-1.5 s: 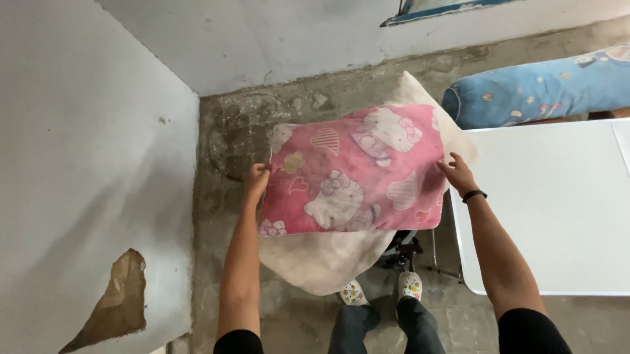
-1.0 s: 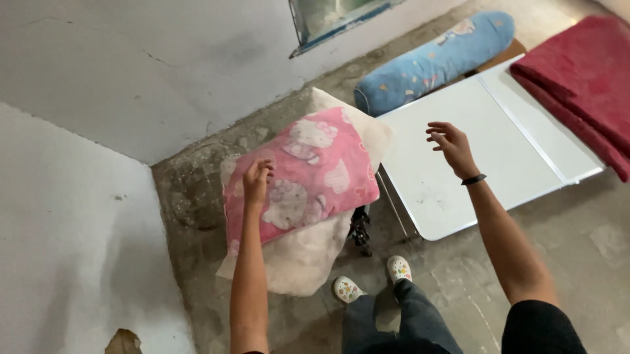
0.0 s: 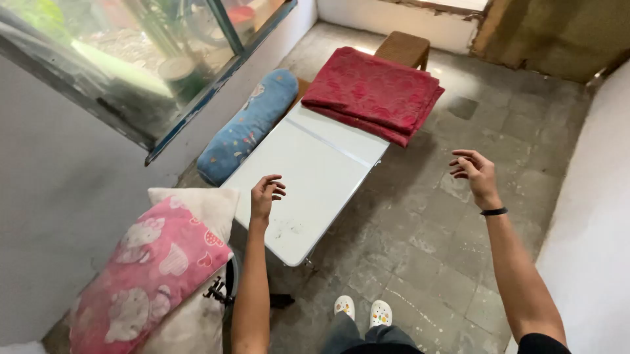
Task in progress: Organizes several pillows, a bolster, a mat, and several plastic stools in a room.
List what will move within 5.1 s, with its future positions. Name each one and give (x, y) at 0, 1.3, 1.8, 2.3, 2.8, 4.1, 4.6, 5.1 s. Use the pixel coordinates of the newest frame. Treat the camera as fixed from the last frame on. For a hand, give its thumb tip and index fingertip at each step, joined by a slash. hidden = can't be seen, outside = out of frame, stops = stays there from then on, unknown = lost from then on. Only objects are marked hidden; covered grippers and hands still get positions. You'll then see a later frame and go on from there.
left hand: (274, 184)/(281, 178) (338, 118)/(345, 114) (392, 87)/(398, 85) (433, 51)/(438, 47) (425, 18)/(430, 15) (421, 24)/(421, 21) (403, 55)/(401, 53) (384, 31)/(384, 27)
right hand: (460, 159)/(453, 154) (487, 115)/(481, 111) (533, 85)/(526, 83) (566, 37)/(558, 37) outside outside (444, 3)/(438, 5) outside

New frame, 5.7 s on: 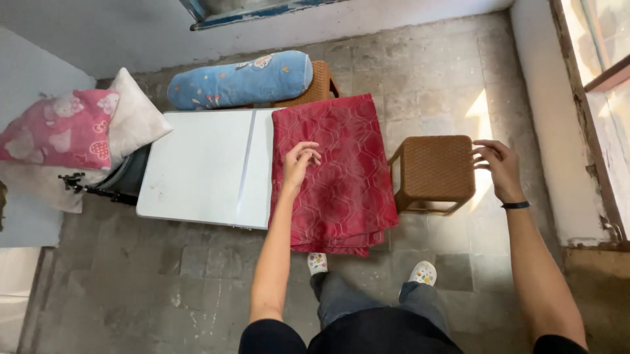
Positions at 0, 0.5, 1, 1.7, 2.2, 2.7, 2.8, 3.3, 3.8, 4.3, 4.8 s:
left hand: (309, 150)/(316, 144) (302, 174)/(309, 165) (288, 177)/(294, 167) (301, 164)/(307, 155) (339, 152)/(347, 143) (447, 105)/(455, 97) (469, 96)/(478, 88) (475, 41)/(482, 34) outside outside outside
right hand: (481, 149)/(475, 142) (484, 125)/(476, 122) (463, 109)/(455, 105) (488, 121)/(479, 115) (526, 123)/(518, 117) (629, 67)/(616, 64) outside/(629, 59) outside outside outside outside

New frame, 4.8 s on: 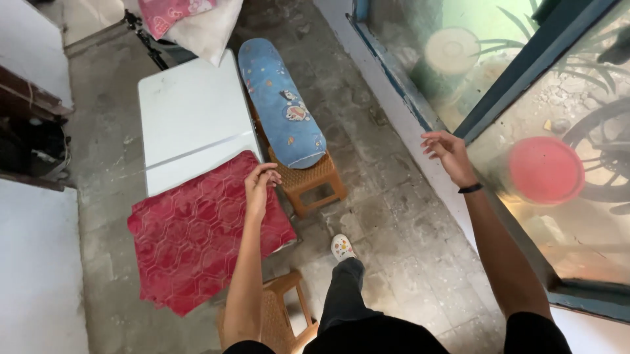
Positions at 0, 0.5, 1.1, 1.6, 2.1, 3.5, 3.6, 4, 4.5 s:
blue Doraemon bolster: (282, 102) (282, 102) (282, 102) (298, 75) (293, 50) (287, 71) (294, 81) (284, 69) (239, 151)
left hand: (268, 174)/(275, 168) (263, 81)/(269, 78) (270, 67)/(271, 63) (289, 72)/(274, 80) (270, 18)/(262, 20) (287, 17)/(277, 12) (289, 33)/(278, 29) (299, 108)/(268, 93) (249, 167)/(186, 190)
right hand: (429, 142)/(422, 139) (375, 46)/(370, 46) (335, 21)/(332, 22) (307, 61)/(314, 63) (299, 17)/(300, 17) outside/(304, 7) outside/(305, 11) (299, 3)/(288, 12) (250, 120)/(228, 117)

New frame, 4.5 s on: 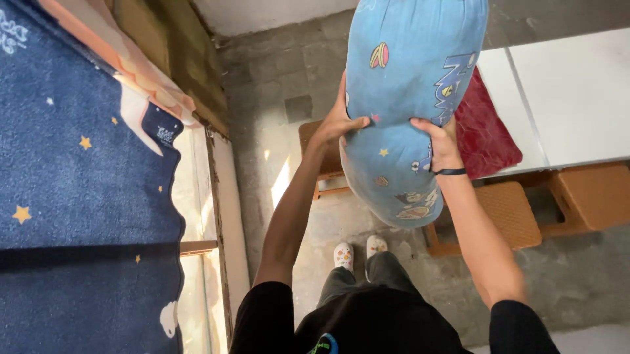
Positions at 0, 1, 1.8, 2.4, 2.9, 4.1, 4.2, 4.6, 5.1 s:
blue Doraemon bolster: (404, 113) (287, 76) outside outside outside outside outside outside outside
left hand: (373, 121)/(350, 70) (238, 70)/(210, 51) outside outside outside outside outside outside outside
right hand: (418, 117)/(423, 96) (285, 54)/(279, 29) outside outside outside outside outside outside outside

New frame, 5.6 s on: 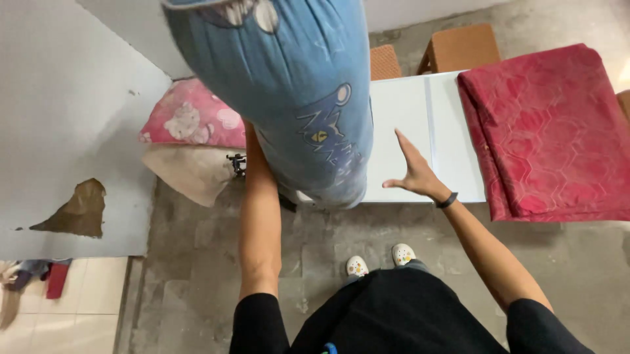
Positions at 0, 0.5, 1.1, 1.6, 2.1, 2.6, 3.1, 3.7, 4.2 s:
blue Doraemon bolster: (300, 98) (332, 108) (353, 80) (344, 64) (311, 74) (299, 65) (263, 72) (199, 112) (120, 109)
left hand: (256, 95)/(239, 66) (290, 110)/(260, 51) (312, 39)/(296, 20) (270, 22)/outside (241, 57)/(259, 43) (237, 43)/(258, 25) (153, 119)/(168, 94) (106, 157)/(113, 129) (49, 164)/(50, 151)
right hand: (384, 191)/(400, 134) (349, 123)/(366, 80) (385, 94)/(399, 53) (411, 196)/(419, 184) (396, 182)/(404, 163) (388, 165)/(404, 141) (360, 169)/(379, 139) (296, 161)/(301, 132) (239, 66)/(236, 64)

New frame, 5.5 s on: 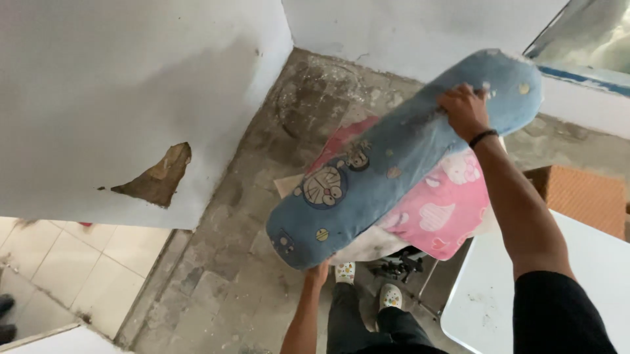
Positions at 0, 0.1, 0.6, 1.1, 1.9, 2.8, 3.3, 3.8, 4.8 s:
blue Doraemon bolster: (399, 157) (382, 164) (375, 171) (389, 179) (416, 192) (474, 274) (474, 274) hidden hidden
left hand: (325, 242)/(325, 228) (320, 247)/(318, 234) (286, 236)/(287, 222) (298, 248)/(296, 229) (353, 207)/(349, 184) outside outside outside outside
right hand: (448, 106)/(441, 106) (439, 122)/(431, 118) (421, 144)/(416, 129) (404, 155)/(409, 135) (421, 180)/(430, 155) outside outside outside outside

